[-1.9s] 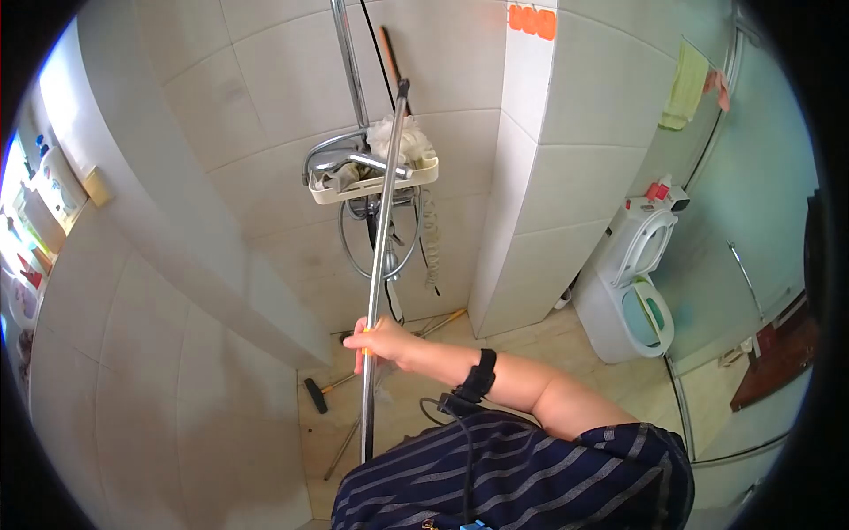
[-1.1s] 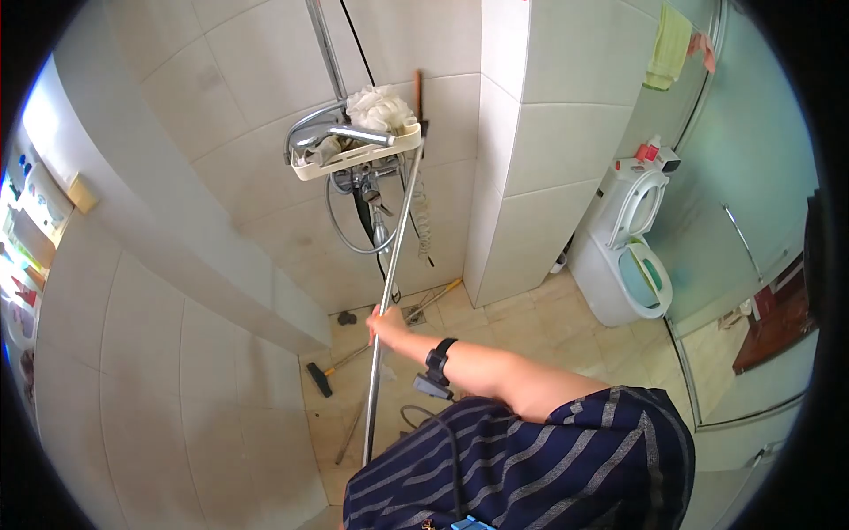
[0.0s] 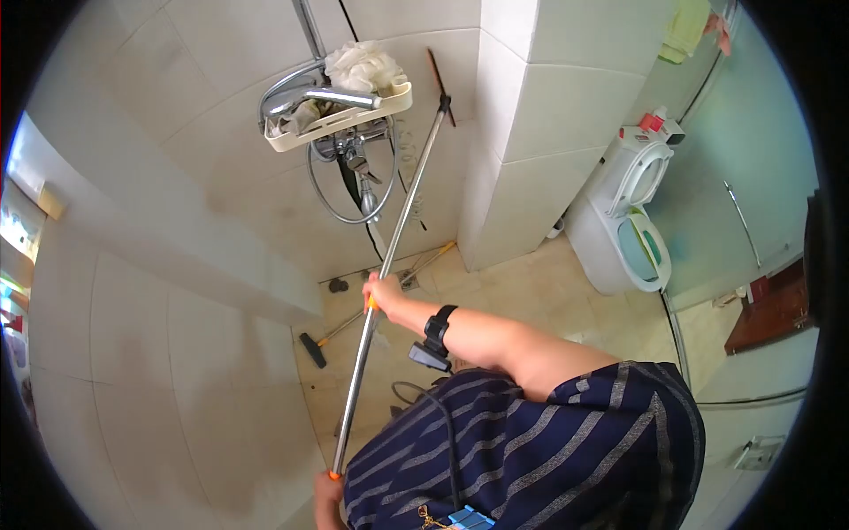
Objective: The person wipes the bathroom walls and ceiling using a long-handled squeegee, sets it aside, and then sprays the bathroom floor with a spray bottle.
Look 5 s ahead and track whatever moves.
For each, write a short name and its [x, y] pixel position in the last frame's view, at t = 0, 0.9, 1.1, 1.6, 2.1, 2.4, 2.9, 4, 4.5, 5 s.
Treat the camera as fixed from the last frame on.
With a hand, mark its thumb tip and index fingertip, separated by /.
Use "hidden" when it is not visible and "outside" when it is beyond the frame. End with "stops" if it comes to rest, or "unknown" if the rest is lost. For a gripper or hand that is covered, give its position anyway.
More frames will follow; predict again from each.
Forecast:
long-handled squeegee with orange grip: [374, 302] [401, 299] [395, 315] [382, 284] [352, 223] [377, 191] [375, 261] [356, 270] [361, 302] [356, 325]
left hand: [344, 469]/[338, 473] [352, 461]/[348, 464] [353, 435]/[347, 440] [382, 385]/[372, 391] [359, 264]/[352, 269] [380, 245]/[372, 249] [367, 300]/[362, 303] [351, 320]/[342, 326] [342, 337]/[337, 343] [329, 357]/[325, 355]
right hand: [364, 284]/[369, 285] [386, 274]/[389, 286] [376, 282]/[386, 306] [406, 111]/[397, 132] [395, 93]/[396, 110] [443, 42]/[441, 58] [442, 164]/[443, 172] [426, 158]/[426, 170] [437, 212]/[439, 225] [462, 250]/[455, 260]

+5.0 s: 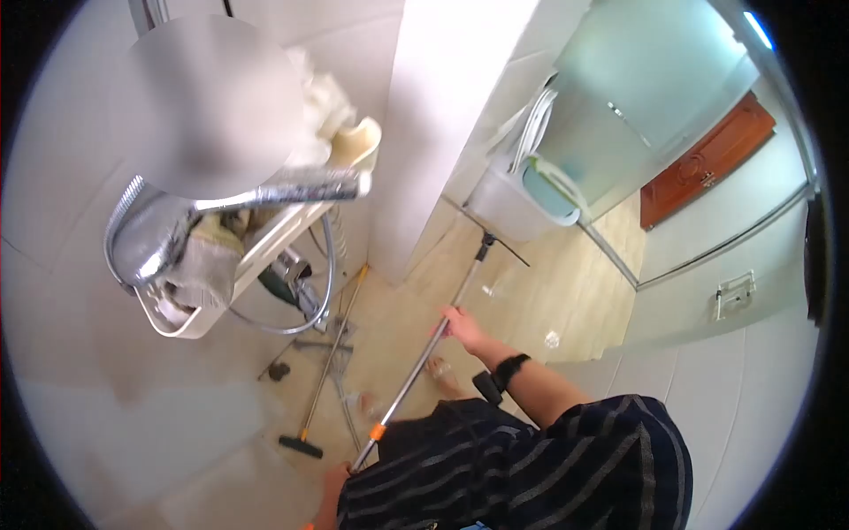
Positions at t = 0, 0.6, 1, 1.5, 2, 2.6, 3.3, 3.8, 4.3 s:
long-handled squeegee with orange grip: [377, 432] [553, 261] [517, 409] [666, 132] [566, 399] hidden hidden hidden hidden
left hand: [358, 468]/[352, 468] [492, 386]/[482, 396] [485, 436]/[475, 447] [626, 339]/[605, 357] [486, 479]/[477, 481] [761, 331]/[746, 343] [753, 367]/[744, 369] unknown
right hand: [446, 300]/[441, 313] [618, 59]/[601, 69] [535, 236]/[524, 243] [646, 35]/[639, 31] [696, 235]/[687, 206] unknown

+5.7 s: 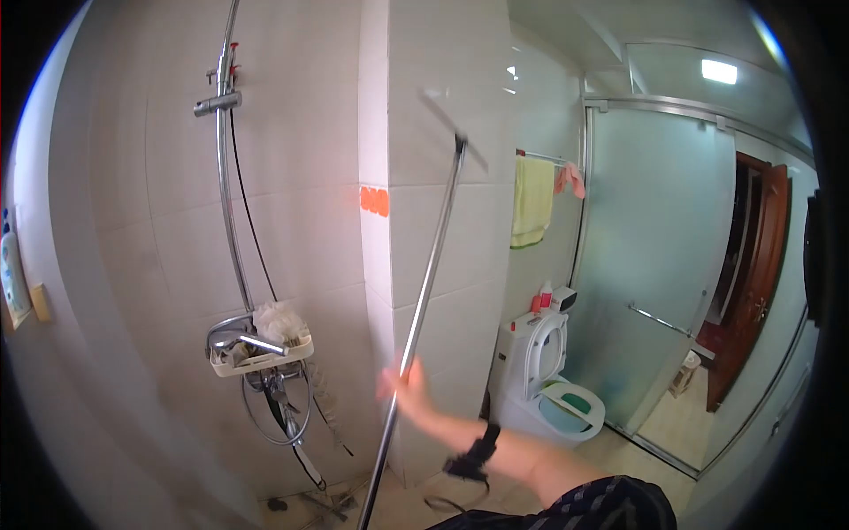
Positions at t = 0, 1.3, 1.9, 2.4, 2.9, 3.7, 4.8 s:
long-handled squeegee with orange grip: [402, 380] [381, 482] [372, 438] [398, 455] outside outside [228, 464]
left hand: [379, 517]/[371, 527] outside outside outside outside unknown
right hand: [394, 339]/[402, 329] [370, 485]/[378, 491] [374, 370]/[372, 380] [413, 401]/[409, 408] [332, 503]/[334, 515] outside [241, 480]/[241, 481]

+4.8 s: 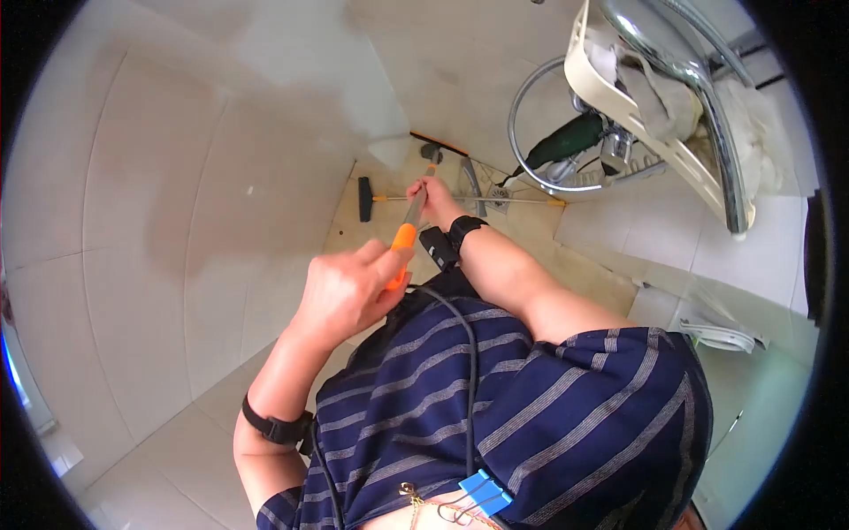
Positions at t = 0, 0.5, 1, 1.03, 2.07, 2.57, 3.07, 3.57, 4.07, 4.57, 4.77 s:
long-handled squeegee with orange grip: [424, 185] [405, 167] [303, 243] [293, 257] [235, 343] [259, 298] [319, 244] [236, 281] [230, 280] [284, 278] [308, 271]
left hand: [399, 272]/[401, 252] [389, 203]/[374, 214] [167, 486]/[173, 463] [167, 498]/[171, 475] [172, 493]/[183, 491] [171, 447]/[181, 451] [119, 364]/[125, 372] [142, 468]/[145, 462] [166, 462]/[168, 455] [277, 352]/[268, 356] [314, 323]/[307, 329]
right hand: [420, 174]/[420, 176] [408, 151]/[409, 156] [337, 179]/[332, 186] [331, 184]/[326, 192] [229, 315]/[233, 328] [258, 269]/[259, 276] [360, 188]/[348, 189] [261, 220]/[260, 222] [238, 227]/[247, 231] [261, 248]/[276, 250] [283, 162]/[294, 171]

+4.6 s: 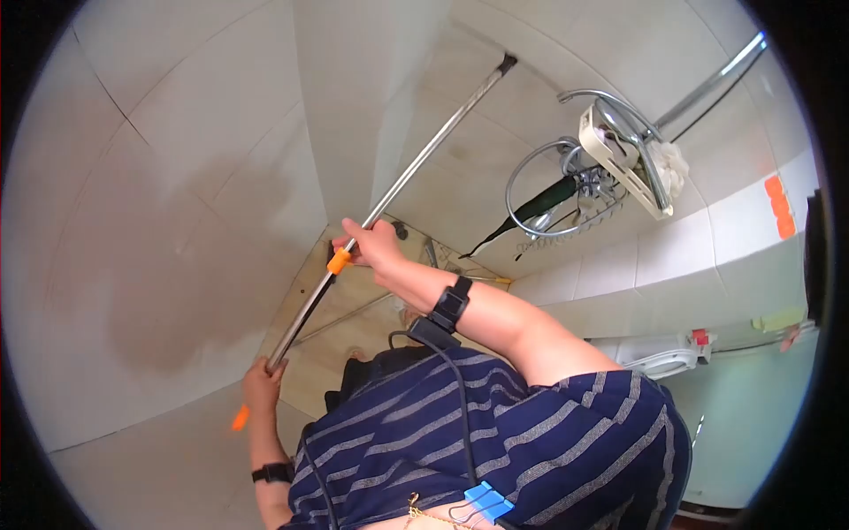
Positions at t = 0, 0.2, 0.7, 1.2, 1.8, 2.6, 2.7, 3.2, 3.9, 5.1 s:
long-handled squeegee with orange grip: [340, 261] [353, 266] [367, 289] [380, 304] [376, 310] [363, 277] [385, 266] [362, 300] [371, 228] [354, 282]
left hand: [284, 360]/[269, 367] [316, 344]/[305, 351] [342, 346]/[336, 351] [358, 358]/[352, 361] [357, 378]/[350, 385] [311, 332]/[307, 332] [327, 315]/[323, 315] [317, 359]/[312, 360] [239, 314]/[240, 304] [250, 442]/[250, 440]
right hand: [348, 214]/[354, 224] [400, 149]/[397, 162] [400, 207]/[397, 218] [408, 217]/[408, 227] [400, 230]/[400, 241] [426, 197]/[427, 212] [450, 193]/[448, 209] [407, 232]/[408, 243] [393, 214]/[388, 220] [374, 219]/[371, 229]

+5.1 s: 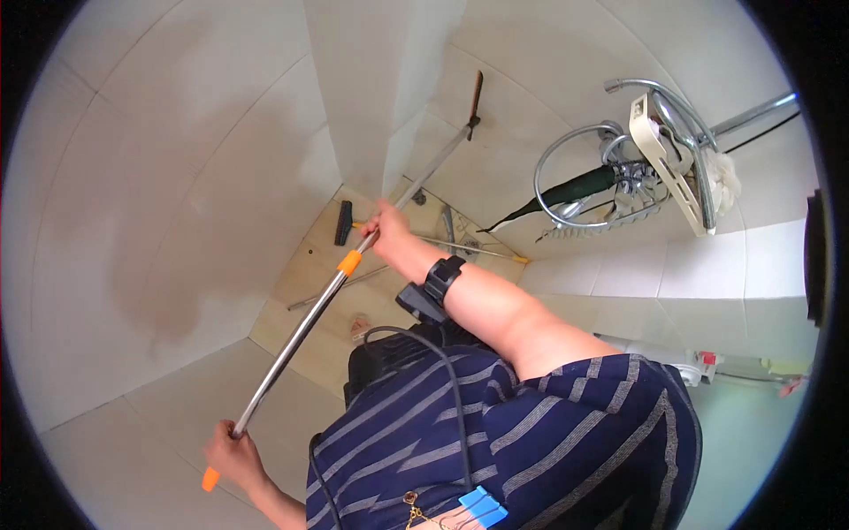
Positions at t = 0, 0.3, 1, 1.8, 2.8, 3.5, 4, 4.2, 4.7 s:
long-handled squeegee with orange grip: [350, 262] [331, 208] [278, 289] [366, 246] [382, 265] [337, 242] [338, 224] [337, 221] [340, 255]
left hand: [231, 425]/[230, 425] [188, 397]/[187, 394] [184, 479]/[173, 481] [318, 412]/[306, 399] [375, 409]/[358, 386] [283, 417]/[262, 389] [306, 337]/[294, 321] [308, 335]/[302, 322] [339, 423]/[335, 407]
right hand: [382, 190]/[378, 201] [370, 153]/[364, 160] [303, 234]/[300, 241] [336, 254]/[340, 264] [361, 304]/[361, 308] [321, 256]/[320, 258] [336, 237]/[334, 243] [336, 230]/[336, 236] [334, 268]/[340, 279]

